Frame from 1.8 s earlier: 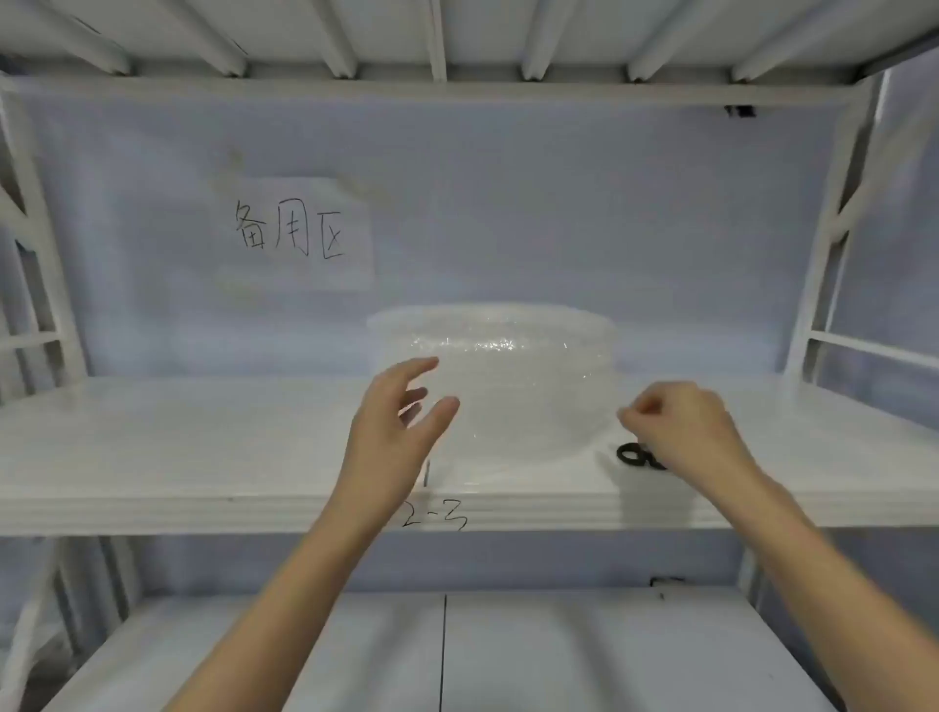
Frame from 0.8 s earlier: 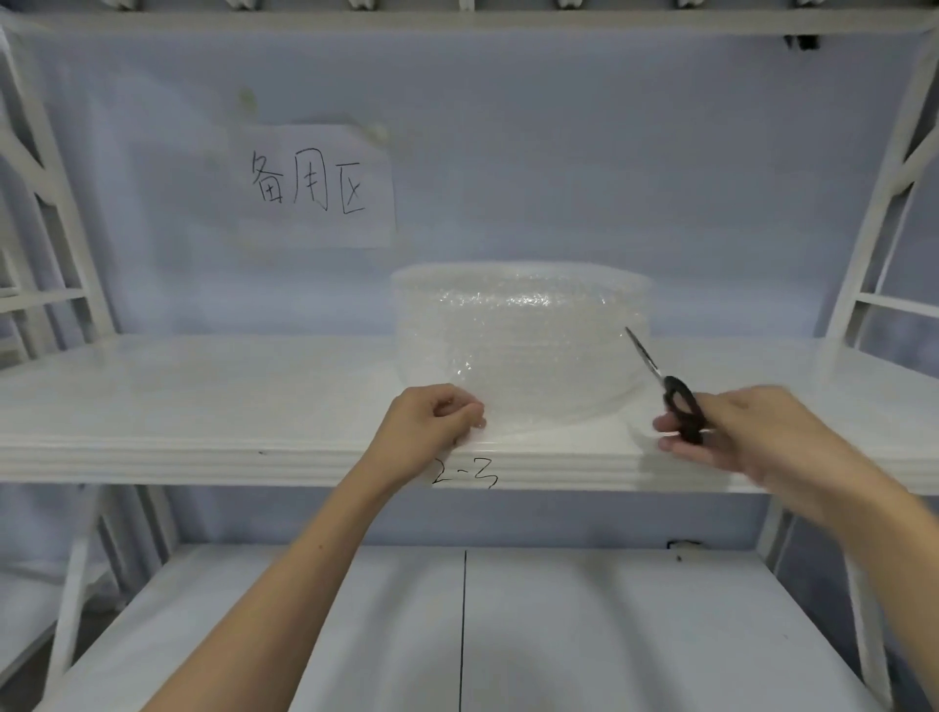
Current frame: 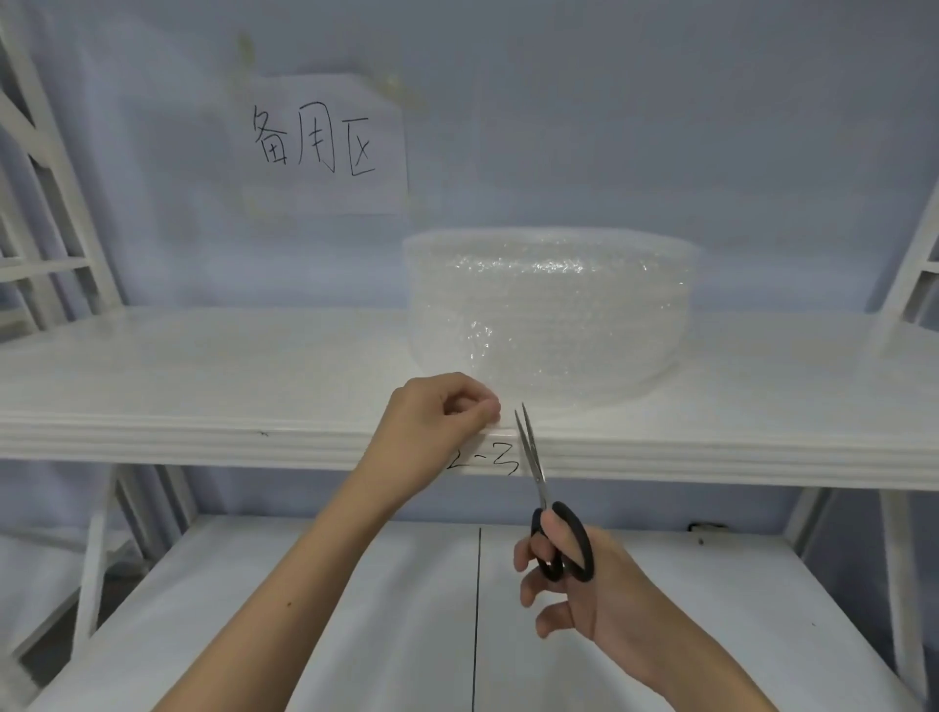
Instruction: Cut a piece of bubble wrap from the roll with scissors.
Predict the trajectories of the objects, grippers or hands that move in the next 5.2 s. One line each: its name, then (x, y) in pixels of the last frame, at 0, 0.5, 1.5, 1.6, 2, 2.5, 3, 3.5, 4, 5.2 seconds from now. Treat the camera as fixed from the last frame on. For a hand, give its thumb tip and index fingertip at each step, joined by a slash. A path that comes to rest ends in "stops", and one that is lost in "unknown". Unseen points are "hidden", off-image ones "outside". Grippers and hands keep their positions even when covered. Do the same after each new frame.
black-handled scissors: (544, 504) (550, 515) (522, 471) (520, 467) (515, 456) (518, 446) (524, 445) (525, 455) (521, 445) (521, 429)
left hand: (489, 407)/(496, 411) (494, 402)/(495, 414) (490, 421)/(493, 425) (491, 419)/(494, 425) (492, 423)/(497, 430) (500, 424)/(502, 434) (483, 370)/(486, 398) (490, 374)/(497, 396) (494, 377)/(503, 404) (491, 351)/(496, 378)
right hand: (530, 515)/(539, 570) (540, 520)/(554, 583) (509, 481)/(527, 531) (503, 470)/(525, 526) (502, 470)/(509, 521) (506, 459)/(514, 511) (513, 456)/(526, 510) (508, 465)/(523, 514) (506, 454)/(519, 503) (504, 439)/(517, 494)

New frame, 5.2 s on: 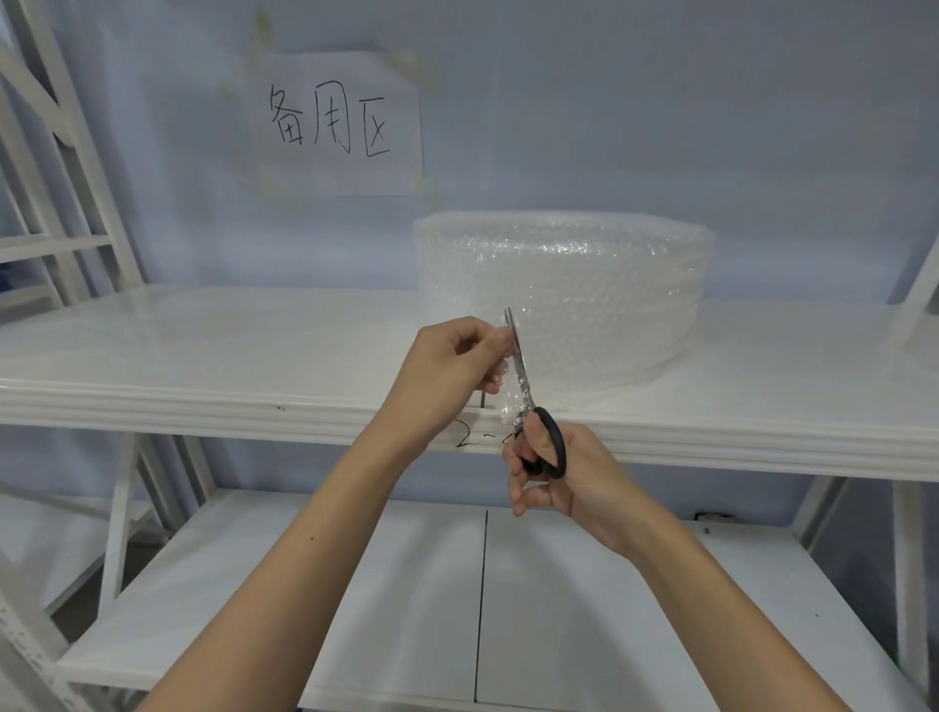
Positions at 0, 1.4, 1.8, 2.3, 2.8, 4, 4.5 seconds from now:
black-handled scissors: (531, 407) (532, 391) (532, 416) (526, 382) (526, 367) (532, 294) (728, 305)
left hand: (503, 331)/(507, 358) (505, 312)/(505, 353) (493, 317)/(501, 346) (500, 328)/(513, 359) (509, 335)/(516, 369) (462, 322)/(472, 357) (460, 316)/(484, 314)
right hand: (514, 415)/(525, 470) (525, 406)/(528, 450) (512, 427)/(533, 480) (508, 388)/(518, 445) (513, 374)/(512, 432) (501, 291)/(488, 343) (691, 304)/(698, 350)

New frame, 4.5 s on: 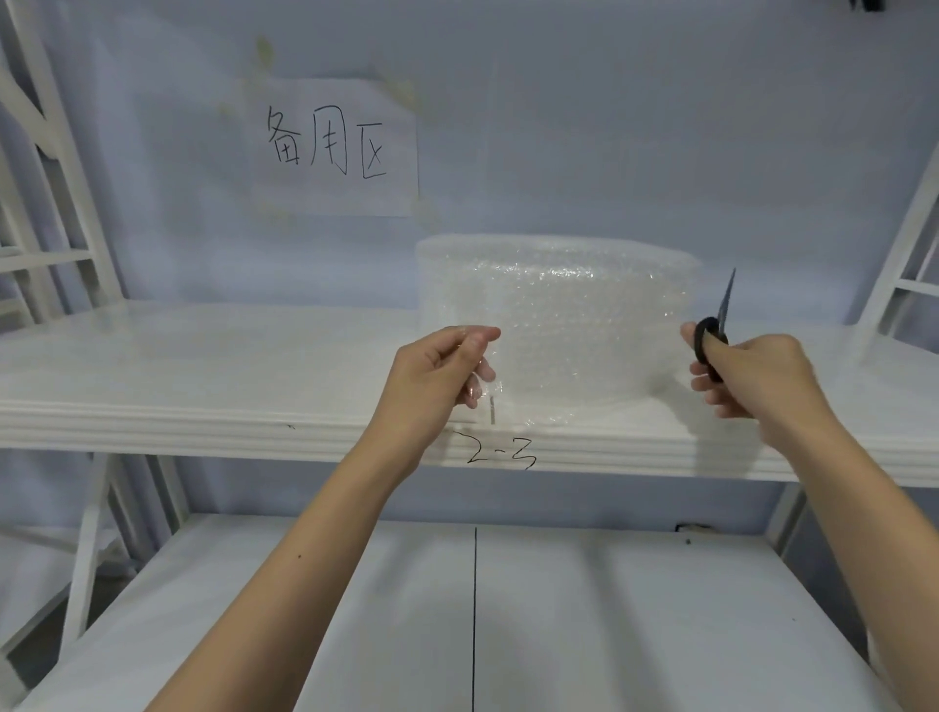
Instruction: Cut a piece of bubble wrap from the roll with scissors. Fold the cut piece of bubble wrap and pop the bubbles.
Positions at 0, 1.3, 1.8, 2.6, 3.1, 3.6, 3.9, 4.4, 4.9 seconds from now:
black-handled scissors: (717, 326) (650, 384) stops
small bubble wrap piece: (483, 379) (395, 343) (382, 336) (378, 344) (370, 341) (368, 347) (370, 344) (367, 333) (365, 335)
left hand: (477, 335)/(499, 333) (400, 330)/(417, 313) (361, 335)/(369, 326) (368, 314)/(369, 290) (365, 305)/(377, 314) (369, 319)/(374, 309) (369, 323)/(372, 301) (365, 334)/(367, 337) (367, 346)/(365, 337)
right hand: (687, 325)/(693, 367) (406, 320)/(412, 358) (390, 292)/(372, 340) (365, 318)/(368, 342) (361, 331)/(365, 322) (363, 331)/(364, 318) (366, 332)/(365, 334) (370, 332)/(373, 315) (361, 312)/(362, 311)

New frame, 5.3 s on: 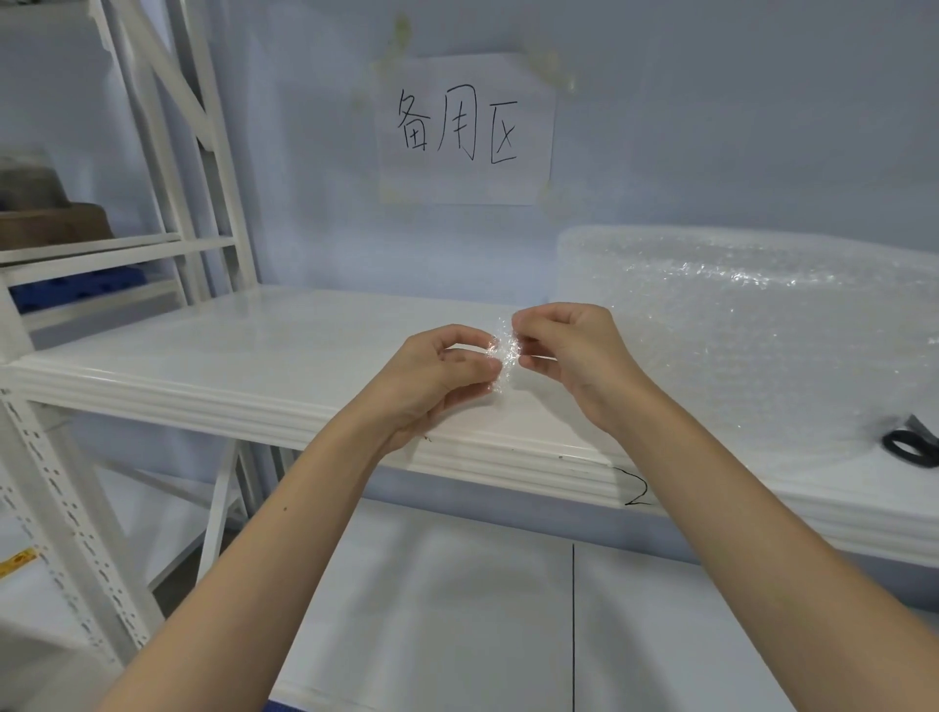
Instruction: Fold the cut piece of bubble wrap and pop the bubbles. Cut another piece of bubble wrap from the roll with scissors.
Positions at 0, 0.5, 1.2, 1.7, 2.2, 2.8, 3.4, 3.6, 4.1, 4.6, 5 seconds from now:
black-handled scissors: (916, 443) (916, 443) (916, 443) (916, 443) (916, 443) (916, 443) outside outside outside (863, 629) (788, 576)
small bubble wrap piece: (506, 351) (446, 353) (411, 355) (410, 355) (423, 358) stops
left hand: (498, 367)/(498, 350) (435, 359)/(433, 358) (400, 359)/(399, 359) (393, 360)/(403, 360) (386, 347)/(400, 347) (547, 366)/(560, 372) (738, 432)/(738, 449) (732, 440)/(739, 448) (741, 460)/(745, 459) (746, 445)/(746, 459) (739, 451)/(727, 468)
right hand: (514, 328)/(509, 330) (458, 328)/(457, 328) (419, 347)/(425, 347) (424, 343)/(426, 349) (445, 326)/(434, 336) (633, 379)/(621, 410) (924, 441)/outside outside outside (895, 661)/outside (799, 595)/(792, 673)

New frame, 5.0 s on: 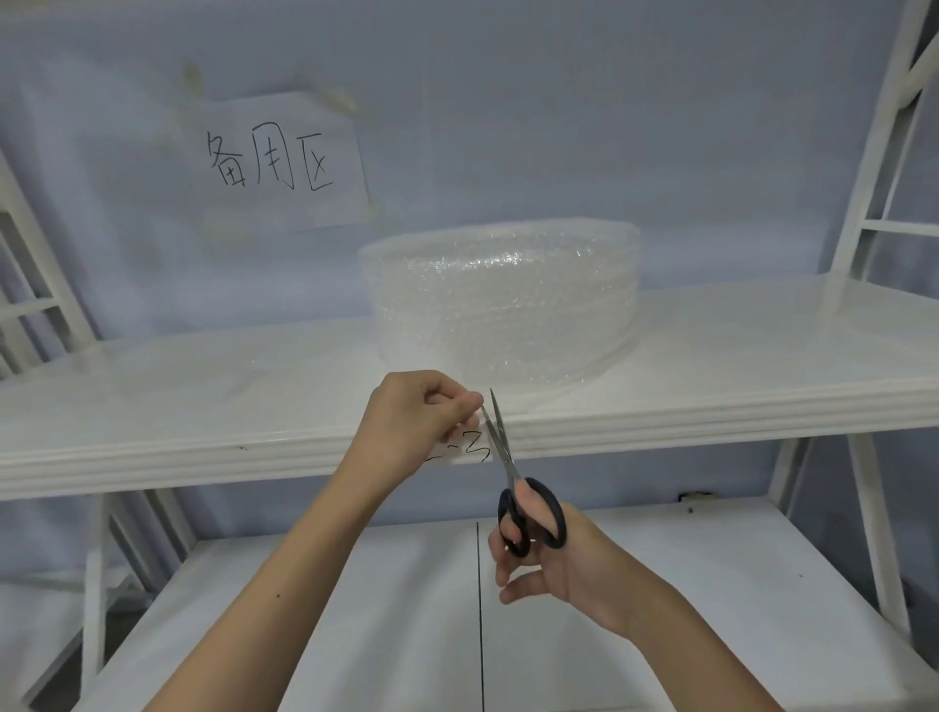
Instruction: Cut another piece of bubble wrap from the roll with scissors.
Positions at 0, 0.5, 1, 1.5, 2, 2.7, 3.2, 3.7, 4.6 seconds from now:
black-handled scissors: (515, 479) (511, 455) (507, 451) (507, 443) (508, 437) (509, 431) (512, 414) (507, 413) (498, 396)
left hand: (478, 395)/(473, 410) (472, 402)/(468, 409) (483, 381)/(480, 399) (483, 405)/(477, 402) (489, 413)/(483, 408) (488, 364)/(490, 401) (489, 377)/(493, 404) (486, 369)/(490, 403) (480, 365)/(487, 389)
right hand: (504, 487)/(516, 546) (500, 461)/(517, 513) (498, 461)/(514, 508) (499, 451)/(513, 498) (502, 443)/(517, 494) (501, 444)/(522, 484) (502, 428)/(527, 472) (502, 431)/(526, 467) (488, 407)/(506, 451)

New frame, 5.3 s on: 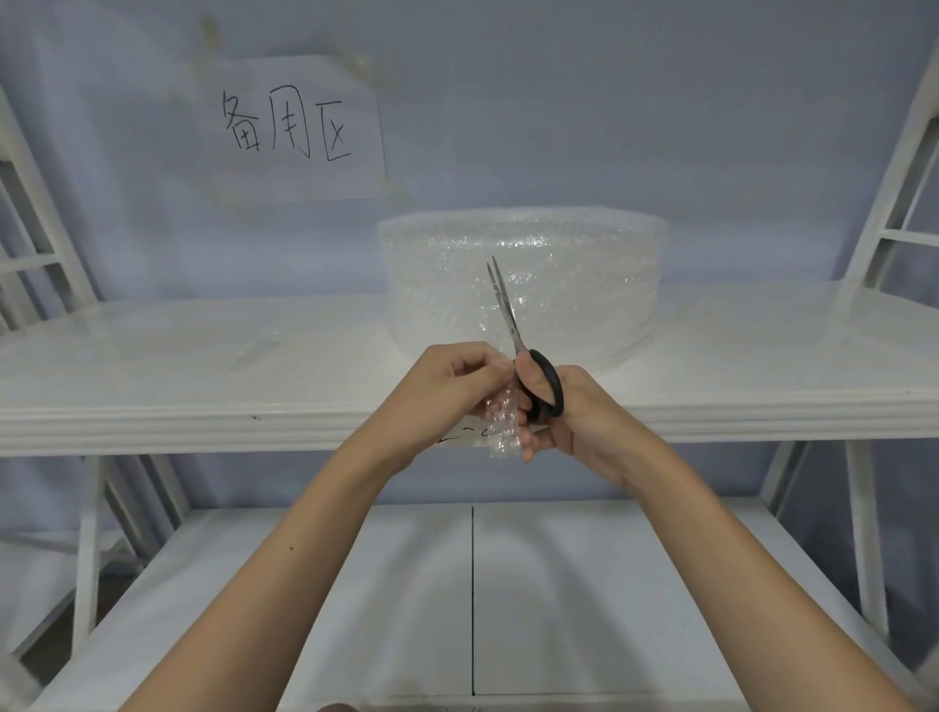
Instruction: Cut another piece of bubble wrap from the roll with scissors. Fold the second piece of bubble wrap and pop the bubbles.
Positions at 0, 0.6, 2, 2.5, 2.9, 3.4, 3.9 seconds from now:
black-handled scissors: (522, 348) (511, 334) (675, 326) (671, 358) stops
small bubble wrap piece: (502, 415) (474, 422) (454, 398) (452, 394) (413, 364) (372, 360) (358, 353)
left hand: (509, 363)/(515, 393) (481, 367)/(482, 395) (451, 343)/(473, 351) (438, 347)/(466, 344) (400, 350)/(401, 338) (348, 325)/(357, 315) (341, 323)/(352, 325)
right hand: (506, 356)/(521, 411) (494, 333)/(514, 401) (666, 337)/(695, 362) (657, 312)/(673, 332) (428, 300)/(427, 363) (348, 340)/(359, 335) (344, 326)/(348, 324)

